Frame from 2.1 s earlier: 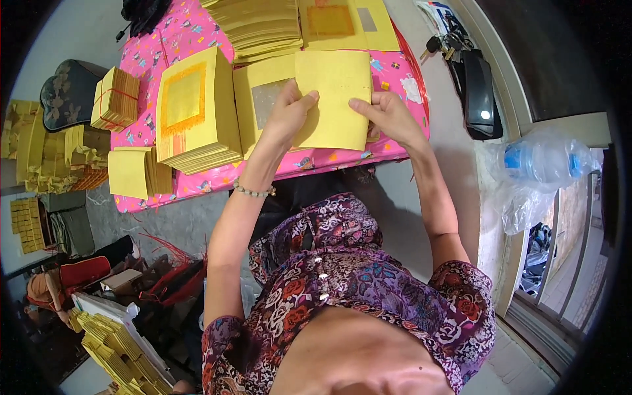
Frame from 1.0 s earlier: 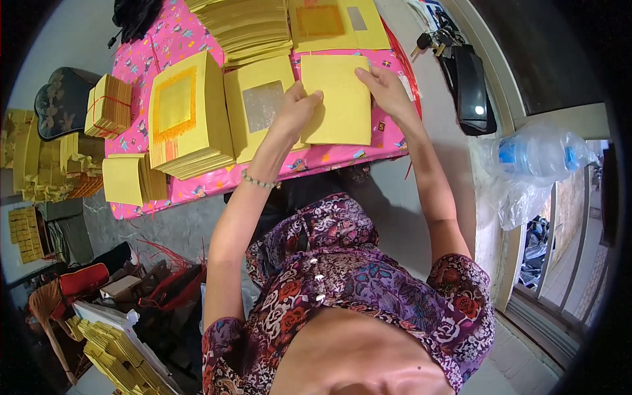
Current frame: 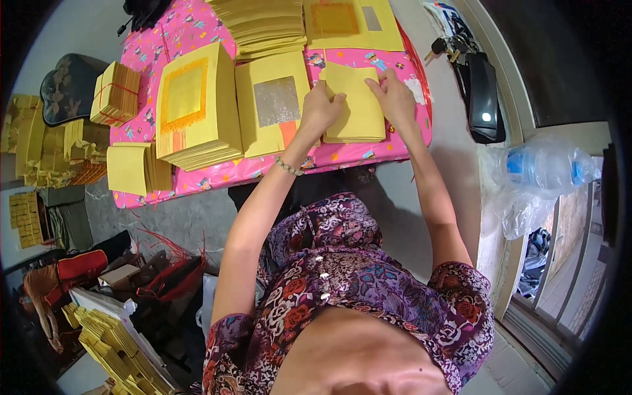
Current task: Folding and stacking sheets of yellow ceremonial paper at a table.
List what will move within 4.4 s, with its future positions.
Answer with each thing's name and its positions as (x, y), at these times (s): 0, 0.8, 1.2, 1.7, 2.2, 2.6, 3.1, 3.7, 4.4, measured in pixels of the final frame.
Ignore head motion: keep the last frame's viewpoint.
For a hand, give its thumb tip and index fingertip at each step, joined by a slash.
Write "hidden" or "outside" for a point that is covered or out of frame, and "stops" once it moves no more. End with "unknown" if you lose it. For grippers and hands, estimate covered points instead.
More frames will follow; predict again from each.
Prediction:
folded yellow paper sheets: (354, 102) (349, 99) (338, 99) stops
left hand: (342, 96)/(327, 88) (362, 141)/(365, 108) (363, 143)/(365, 107) (291, 154)/(287, 124) (277, 151)/(277, 141) (276, 147)/(277, 140) (276, 147)/(277, 141) (277, 147)/(277, 141) (275, 137)/(281, 123)
right hand: (368, 82)/(383, 80) (370, 77)/(377, 71) (376, 72)/(386, 59) (313, 136)/(312, 124) (316, 143)/(317, 133) (312, 136)/(318, 133) (312, 136)/(318, 132) (312, 136)/(318, 133) (303, 133)/(305, 110)

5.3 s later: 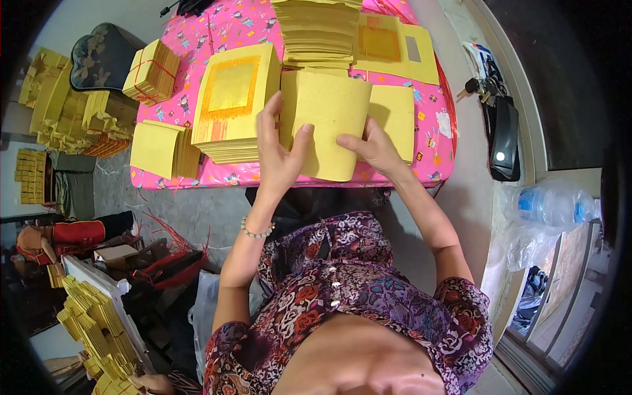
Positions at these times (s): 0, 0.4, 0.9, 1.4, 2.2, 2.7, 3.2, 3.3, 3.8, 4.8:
yellow paper sheets with silver foil: (331, 125) (330, 124) (331, 124) (339, 130) (339, 125) (340, 125) (345, 129) (347, 133) (352, 141) (362, 121)
left hand: (300, 121)/(285, 100) (304, 114)/(313, 105) (311, 118)/(314, 104) (322, 131)/(320, 115) (327, 115)/(330, 107) (328, 114)/(331, 106) (328, 120)/(330, 110) (330, 123)/(331, 111) (336, 130)/(338, 113) (346, 111)/(348, 101)
right hand: (337, 138)/(337, 109) (340, 126)/(337, 112) (340, 125)/(337, 111) (348, 134)/(342, 123) (352, 107)/(343, 108) (353, 108)/(343, 108) (362, 110)/(352, 107) (369, 108)/(360, 102) (382, 117)/(371, 113) (384, 151)/(384, 154)

